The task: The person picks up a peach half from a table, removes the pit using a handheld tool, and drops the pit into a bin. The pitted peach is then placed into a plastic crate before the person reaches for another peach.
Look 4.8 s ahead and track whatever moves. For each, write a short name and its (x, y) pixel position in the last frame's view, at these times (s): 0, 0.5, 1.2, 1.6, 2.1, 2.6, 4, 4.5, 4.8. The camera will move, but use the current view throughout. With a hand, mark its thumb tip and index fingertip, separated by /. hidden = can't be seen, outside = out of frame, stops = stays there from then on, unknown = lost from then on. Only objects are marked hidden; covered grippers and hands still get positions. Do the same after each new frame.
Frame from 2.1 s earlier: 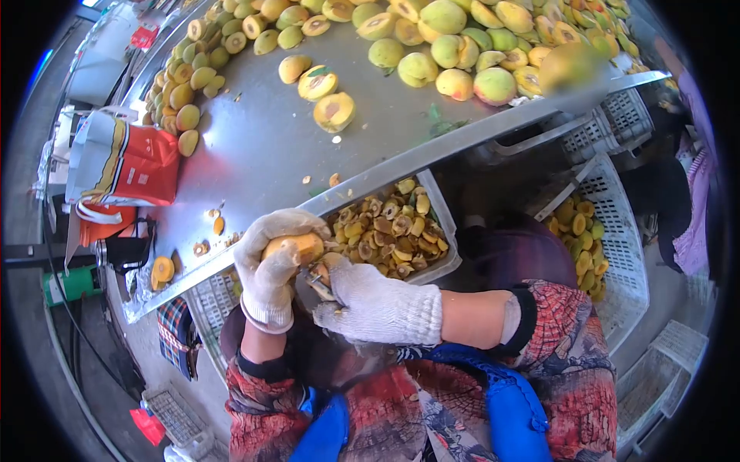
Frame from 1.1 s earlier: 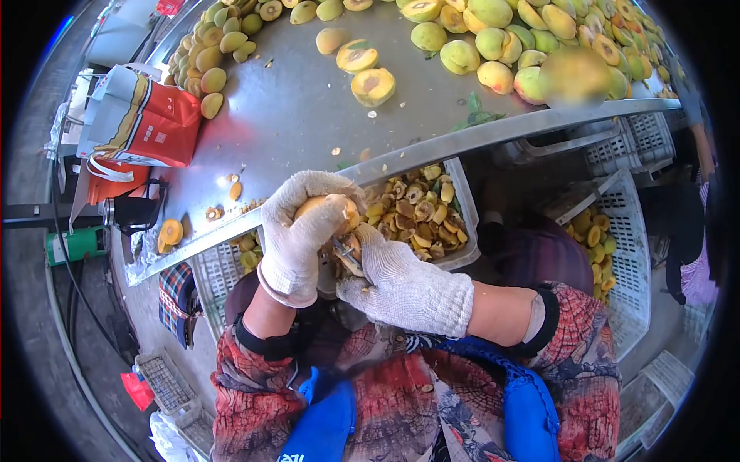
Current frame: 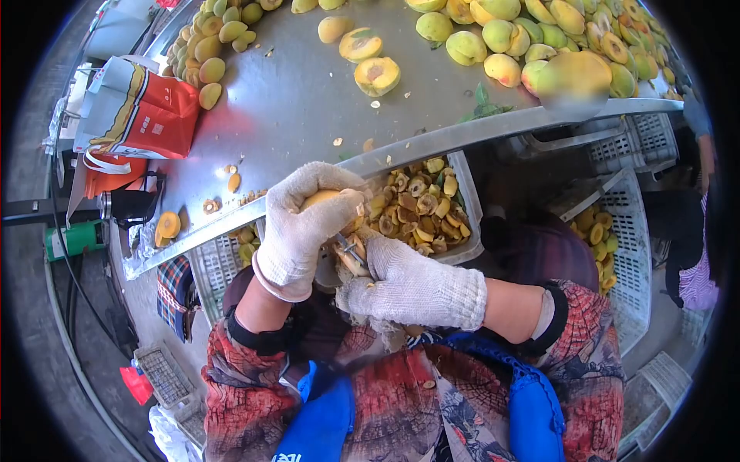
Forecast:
yellow-orange peach half: (332, 208) (339, 207) (342, 182) (342, 191) (340, 190) (340, 174) (173, 264) hidden hidden
metal pitting tool: (350, 253) (350, 250) (344, 219) (357, 242) (347, 233) (356, 209) (351, 223) (356, 192) (386, 131)
left hand: (353, 200)/(358, 191) (340, 197)/(354, 186) (336, 163)/(346, 161) (358, 182)/(369, 173) (321, 172)/(343, 158) (314, 151)/(331, 138) (143, 256)/(153, 233) (325, 84)/(306, 70) (388, 84)/(379, 63)
right hand: (340, 291)/(341, 269) (342, 278)/(347, 253) (347, 249)/(350, 215) (352, 300)/(348, 291) (352, 260)/(357, 234) (366, 230)/(364, 200) (370, 234)/(367, 213) (373, 204)/(381, 199) (388, 162)/(393, 159)

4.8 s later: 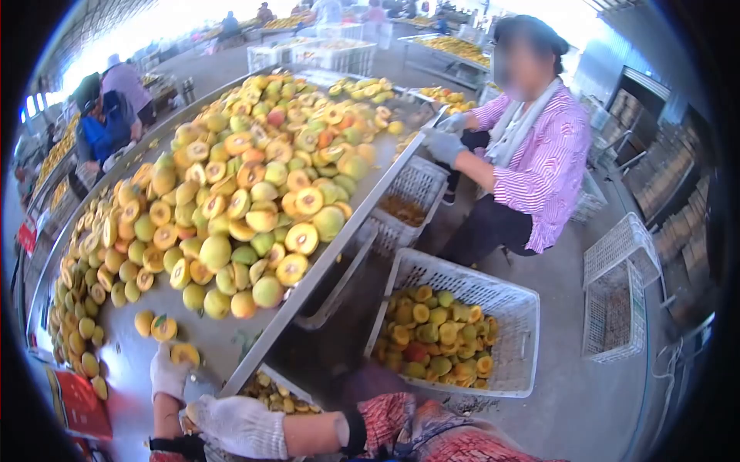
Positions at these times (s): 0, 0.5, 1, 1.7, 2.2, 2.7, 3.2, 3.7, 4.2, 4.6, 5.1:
metal pitting tool: (190, 416) (187, 395) (189, 391) (190, 398) (190, 404) (192, 426) (199, 439) outside outside outside outside
yellow-green peach half: (185, 356) (188, 371) (184, 411) (186, 416) (182, 418) (166, 432) (179, 447) outside outside outside (190, 461)
left hand: (190, 362)/(178, 348) (196, 377)/(188, 360) (184, 415)/(183, 399) (178, 425)/(183, 397) (171, 416)/(181, 392) (137, 423)/(151, 410) (158, 441)/(165, 427) (173, 461)/(185, 452) (185, 461)/(195, 454) (203, 459)/(205, 455) outside/(192, 445)
right hand: (198, 430)/(202, 424) (190, 419)/(192, 407) (195, 421)/(183, 393) (199, 425)/(195, 406) (195, 426)/(196, 411) (200, 442)/(194, 422) (216, 455)/(199, 440) outside outside outside outside

